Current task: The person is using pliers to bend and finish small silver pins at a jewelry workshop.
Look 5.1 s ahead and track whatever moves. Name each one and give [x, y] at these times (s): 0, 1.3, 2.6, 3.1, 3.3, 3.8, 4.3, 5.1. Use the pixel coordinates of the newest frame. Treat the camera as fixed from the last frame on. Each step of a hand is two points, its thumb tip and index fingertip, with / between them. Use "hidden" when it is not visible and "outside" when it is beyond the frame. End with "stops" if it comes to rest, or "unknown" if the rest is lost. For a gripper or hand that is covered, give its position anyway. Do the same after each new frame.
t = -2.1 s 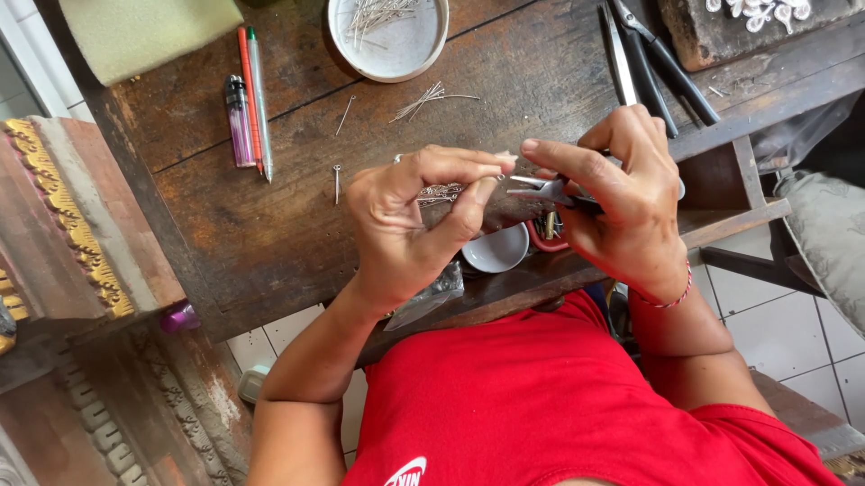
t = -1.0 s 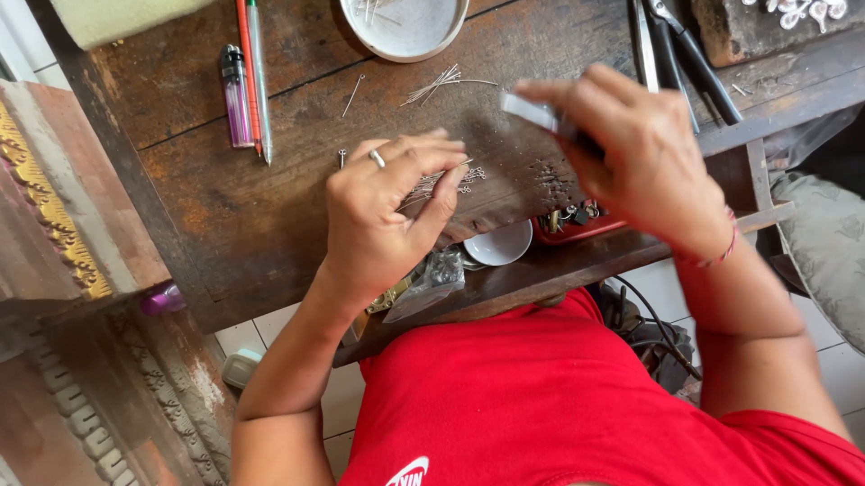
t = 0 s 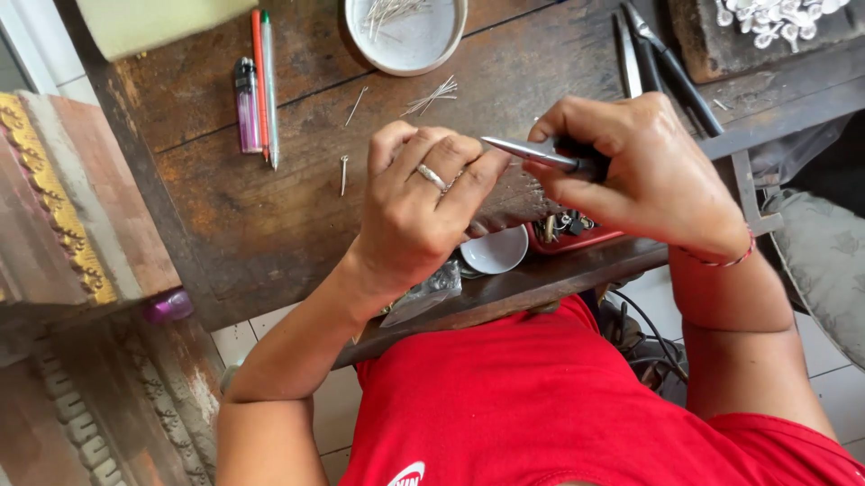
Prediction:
black-handled needle-nose pliers: [547, 155] [537, 163] [538, 182] [531, 201] [530, 200] [551, 194] [547, 193] [555, 196]
small silver pin: [480, 140] [501, 139] [497, 147] [492, 168] [490, 165] [515, 160] stops
left hand: [499, 153]/[503, 153] [504, 150]/[499, 160] [489, 149]/[491, 148] [496, 175]/[483, 169] [491, 170]/[475, 175] [501, 171]/[488, 179] [496, 168]/[487, 170] [503, 171]/[498, 168]
right hand: [532, 165]/[543, 160] [554, 172]/[521, 143] [519, 204]/[493, 200] [522, 229]/[499, 256] [523, 229]/[503, 256] [532, 217]/[507, 228] [518, 203]/[509, 179] [538, 216]/[508, 217]

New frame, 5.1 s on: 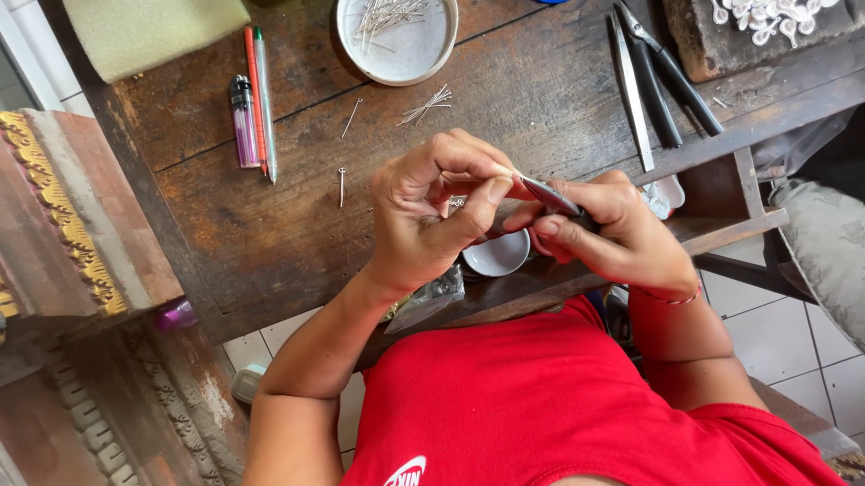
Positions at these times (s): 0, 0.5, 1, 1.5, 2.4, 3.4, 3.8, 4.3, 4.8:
black-handled needle-nose pliers: [556, 201] [552, 202] [550, 200] [522, 205] [539, 193] [532, 183] [554, 135] stops
small silver pin: [512, 173] [527, 167] [507, 175] [493, 169] [496, 187] [485, 166] [420, 166] stops
left hand: [501, 180]/[496, 179] [520, 180]/[512, 183] [503, 180]/[496, 186] [490, 183]/[485, 181] [495, 194]/[491, 192] [480, 172]/[473, 174] [437, 167]/[430, 164] [396, 182]/[394, 165] [398, 178]/[395, 162]
right hand: [538, 223]/[509, 223] [527, 208]/[514, 204] [534, 203]/[522, 194] [510, 212]/[508, 213] [547, 179]/[525, 151] [568, 195]/[514, 151] [538, 156]/[539, 101] [537, 236]/[516, 186] [630, 203]/[638, 206]

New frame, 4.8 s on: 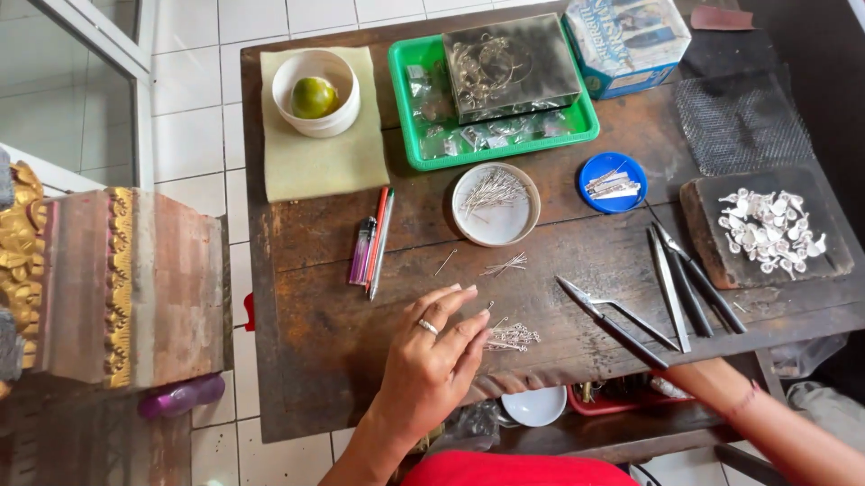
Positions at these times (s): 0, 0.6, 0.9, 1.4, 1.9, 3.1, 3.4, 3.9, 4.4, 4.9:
black-handled needle-nose pliers: [608, 315] [608, 315] [608, 315] [608, 315] [608, 315] [608, 315] [608, 315] [608, 315] [605, 318] [624, 305]
left hand: [486, 330]/[485, 316] [481, 317]/[479, 309] [479, 314]/[477, 308] [518, 274]/[500, 251] [502, 265]/[498, 266] [502, 272]/[522, 271] [522, 283]/[519, 289] [563, 339]/[564, 341] [564, 353]/[559, 348] [544, 322]/[546, 316]
right hand: [651, 379]/[660, 384] [676, 440]/[691, 449] [676, 440]/[691, 450] [653, 409]/[672, 423] [658, 366]/[679, 383] [665, 341]/[675, 352] [633, 361]/[672, 367] [683, 388]/[656, 357] [657, 365]/[665, 359] [650, 337]/[649, 344]

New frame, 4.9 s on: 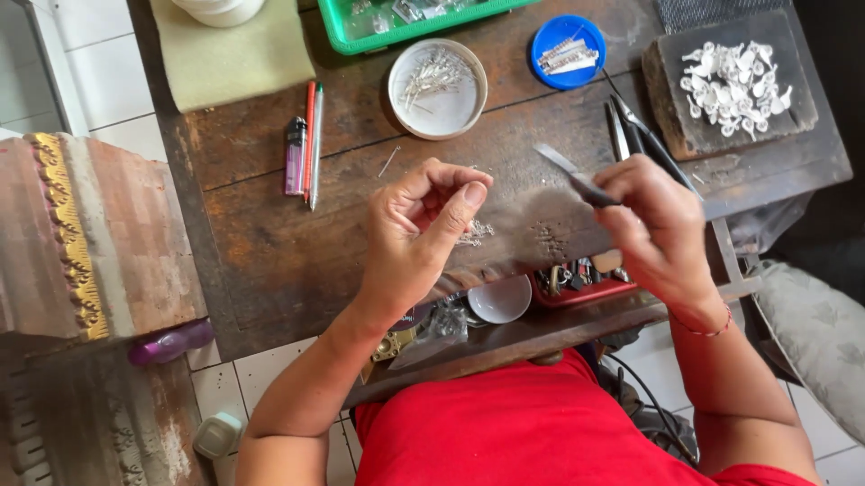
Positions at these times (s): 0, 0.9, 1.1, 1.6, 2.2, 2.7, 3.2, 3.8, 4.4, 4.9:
black-handled needle-nose pliers: [581, 181] [545, 197] [569, 186] [545, 219] [542, 222] [542, 220] [538, 220] [543, 252] [540, 245] [545, 242]
small silver pin: [478, 175] [509, 180] [527, 171] [512, 177] [506, 183] [508, 189] [506, 188] [512, 211] [503, 204] [518, 206]
left hand: [481, 189]/[485, 185] [503, 199]/[512, 182] [503, 202]/[512, 195] [510, 200]/[516, 183] [500, 195]/[503, 189] [505, 199]/[508, 193] [505, 198]/[508, 189] [504, 214]/[510, 212] [504, 205]/[496, 215] [510, 212]/[502, 217]
right hand: [601, 202]/[601, 212] [539, 198]/[521, 169] [551, 188]/[528, 172] [537, 221]/[524, 190] [527, 227]/[530, 233] [552, 216]/[532, 185] [560, 216]/[531, 185] [536, 267]/[509, 279] [522, 258]/[507, 267] [528, 240]/[514, 220]

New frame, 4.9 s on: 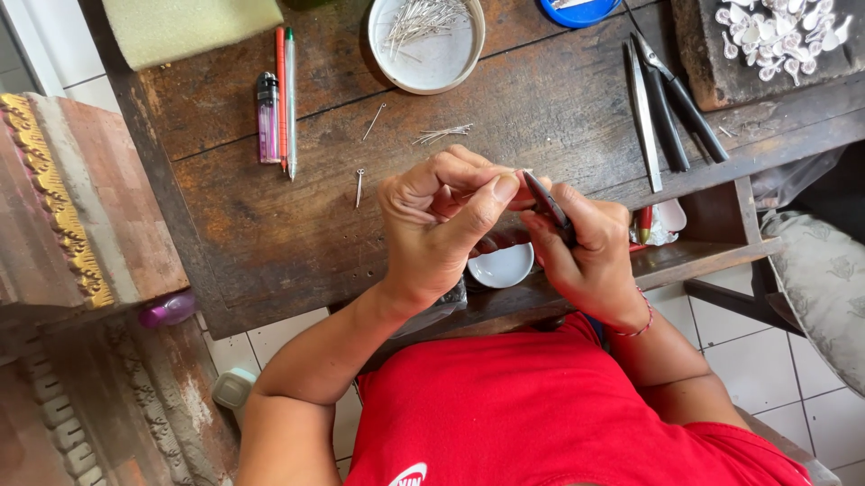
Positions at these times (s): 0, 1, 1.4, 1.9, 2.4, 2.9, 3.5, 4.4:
black-handled needle-nose pliers: [549, 208] [557, 214] [555, 215] [536, 211] [539, 187] [533, 184] [547, 203] [476, 128]
small silver pin: [518, 174] [521, 186] [521, 185] [516, 173] [504, 153] [504, 167] [505, 185] [430, 182]
left hand: [508, 185]/[498, 191] [516, 197]/[508, 196] [520, 194]/[511, 201] [514, 191]/[514, 195] [494, 169]/[497, 171] [494, 165]/[502, 159] [502, 191]/[507, 190] [442, 193]/[422, 151]
right hand: [530, 211]/[514, 188] [533, 224]/[517, 210] [542, 216]/[529, 205] [533, 216]/[524, 203] [535, 199]/[517, 161] [534, 194]/[519, 161] [567, 206]/[524, 165] [479, 142]/[475, 110]

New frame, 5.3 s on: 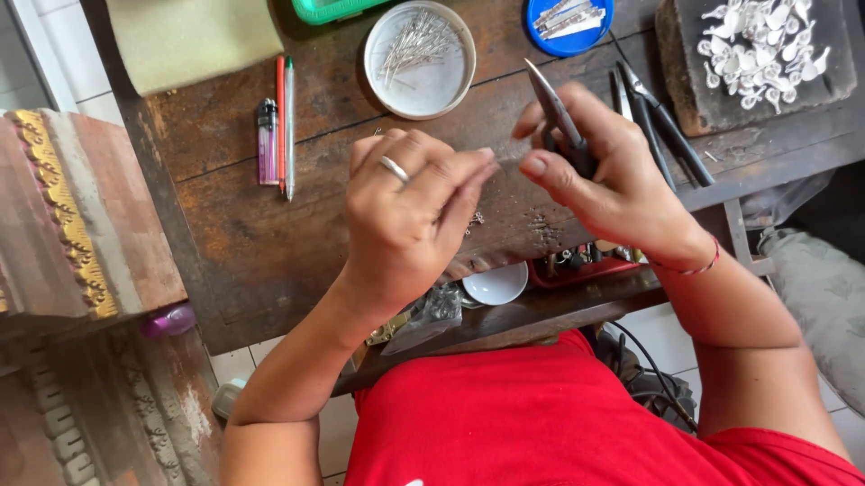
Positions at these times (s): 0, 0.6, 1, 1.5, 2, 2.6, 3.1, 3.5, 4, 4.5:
black-handled needle-nose pliers: [561, 121] [544, 154] [526, 166] [534, 166] [527, 200] [518, 188] [522, 189] [513, 182] [531, 205] [524, 196]
small silver pin: [497, 161] [495, 135] [484, 142] [482, 135] [469, 164] [464, 157] [480, 155] [481, 157] [481, 185] [481, 176]
left hand: [489, 164]/[487, 158] [490, 147]/[490, 160] [484, 151]/[480, 148] [469, 152]/[474, 147] [471, 163]/[472, 167] [463, 160]/[465, 160] [466, 169]/[456, 182] [469, 172]/[457, 182] [476, 189]/[466, 188] [470, 184]/[470, 183]
right hand: [524, 160]/[524, 136] [523, 157]/[507, 126] [529, 169]/[505, 145] [511, 173]/[497, 146] [514, 223]/[497, 248] [499, 214]/[487, 219] [501, 197]/[495, 181] [518, 185]/[508, 164] [516, 235]/[498, 240] [503, 221]/[482, 224]

